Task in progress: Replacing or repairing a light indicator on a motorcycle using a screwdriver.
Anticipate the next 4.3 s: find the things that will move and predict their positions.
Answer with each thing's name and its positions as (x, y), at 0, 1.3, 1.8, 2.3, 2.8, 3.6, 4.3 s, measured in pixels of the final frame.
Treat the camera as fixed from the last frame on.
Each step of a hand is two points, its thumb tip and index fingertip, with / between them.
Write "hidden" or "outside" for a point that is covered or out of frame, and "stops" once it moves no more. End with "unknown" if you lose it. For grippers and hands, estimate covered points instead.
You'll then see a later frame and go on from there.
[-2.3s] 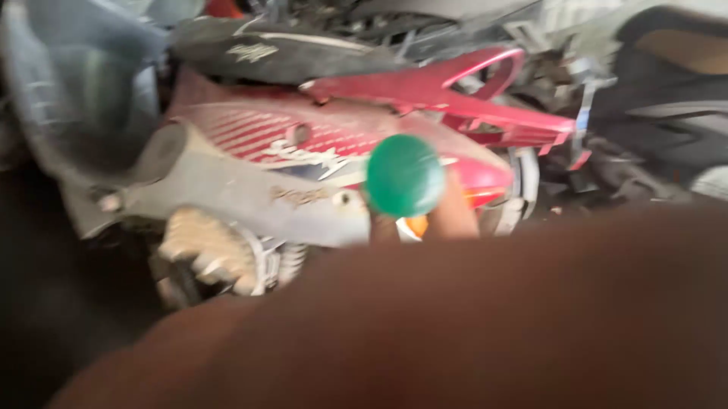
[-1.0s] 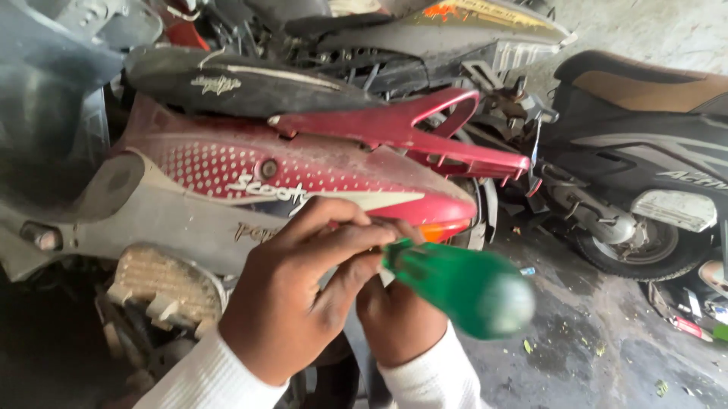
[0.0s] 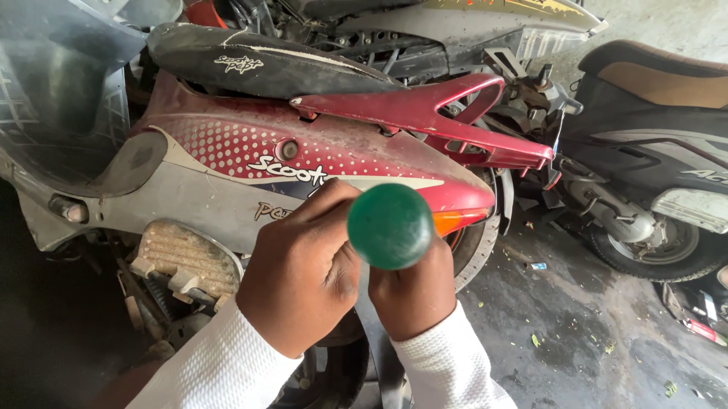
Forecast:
green-handled screwdriver: (390, 226) (449, 239) (484, 271) (494, 279) (490, 278) (462, 133) (446, 127)
left hand: (358, 232)/(372, 219) (369, 241)/(384, 222) (390, 250)/(404, 228) (400, 246)/(404, 227) (393, 249)/(402, 228) (459, 201)/(453, 114) (463, 190)/(442, 146)
right hand: (381, 246)/(374, 232) (386, 257)/(399, 217) (392, 246)/(412, 232) (423, 280)/(494, 223) (420, 273)/(461, 222) (505, 144)/(524, 64) (436, 148)/(482, 60)

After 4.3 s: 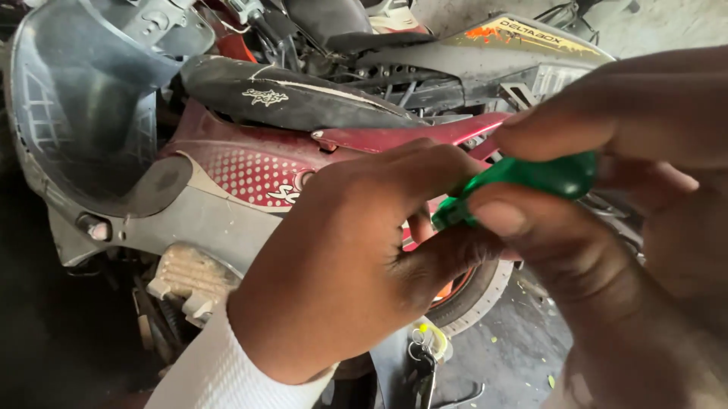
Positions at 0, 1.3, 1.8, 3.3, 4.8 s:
green-handled screwdriver: (495, 187) (492, 201) (483, 190) (493, 187) (484, 199)
left hand: (507, 246)/(486, 200) (518, 257)/(469, 197) (514, 243)/(475, 208) (490, 246)/(458, 205) (482, 250)/(483, 203)
right hand: (492, 215)/(535, 130) (515, 235)/(518, 173) (527, 212)/(561, 152) (470, 195)/(567, 97) (547, 207)/(513, 152)

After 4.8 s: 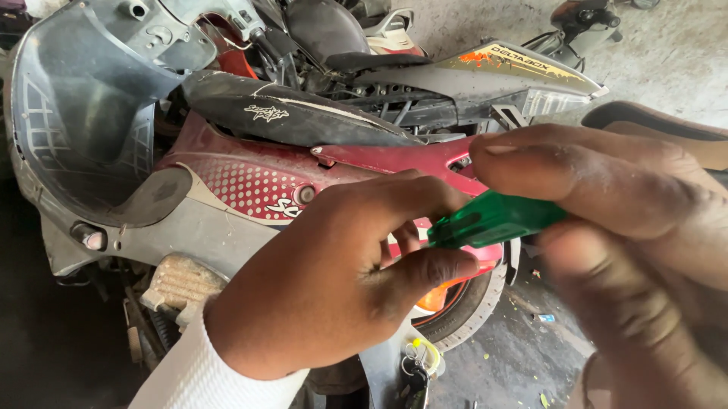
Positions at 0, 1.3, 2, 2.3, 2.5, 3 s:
green-handled screwdriver: (483, 220) (527, 224) (538, 229) (541, 218) (550, 224) (548, 227)
left hand: (480, 268)/(480, 223) (488, 282)/(462, 242) (539, 406)/(533, 384) (442, 395)/(425, 384) (423, 391)/(413, 376) (425, 404)/(398, 392)
right hand: (543, 232)/(510, 178) (533, 207)/(565, 120) (576, 216)/(595, 141) (564, 201)/(576, 131) (585, 194)/(618, 130) (583, 209)/(607, 143)

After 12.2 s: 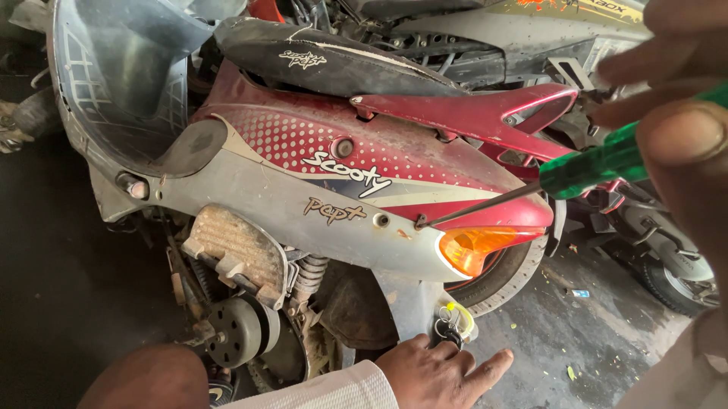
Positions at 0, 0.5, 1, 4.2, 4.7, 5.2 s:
left hand: (473, 397)/(500, 348) (473, 396)/(498, 346) (467, 392)/(494, 348) (468, 395)/(492, 345) (494, 403)/(523, 341) (449, 305)/(409, 273)

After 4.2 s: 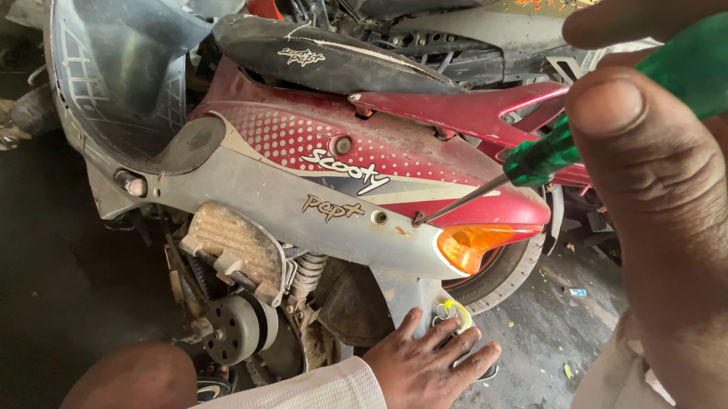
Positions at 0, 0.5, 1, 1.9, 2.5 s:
green-handled screwdriver: hidden hidden (578, 144) (578, 141) (553, 127)
left hand: (467, 393)/(490, 344) (491, 400)/(520, 339) (448, 304)/(409, 271) (409, 251)/(379, 224) (406, 269)/(391, 209)

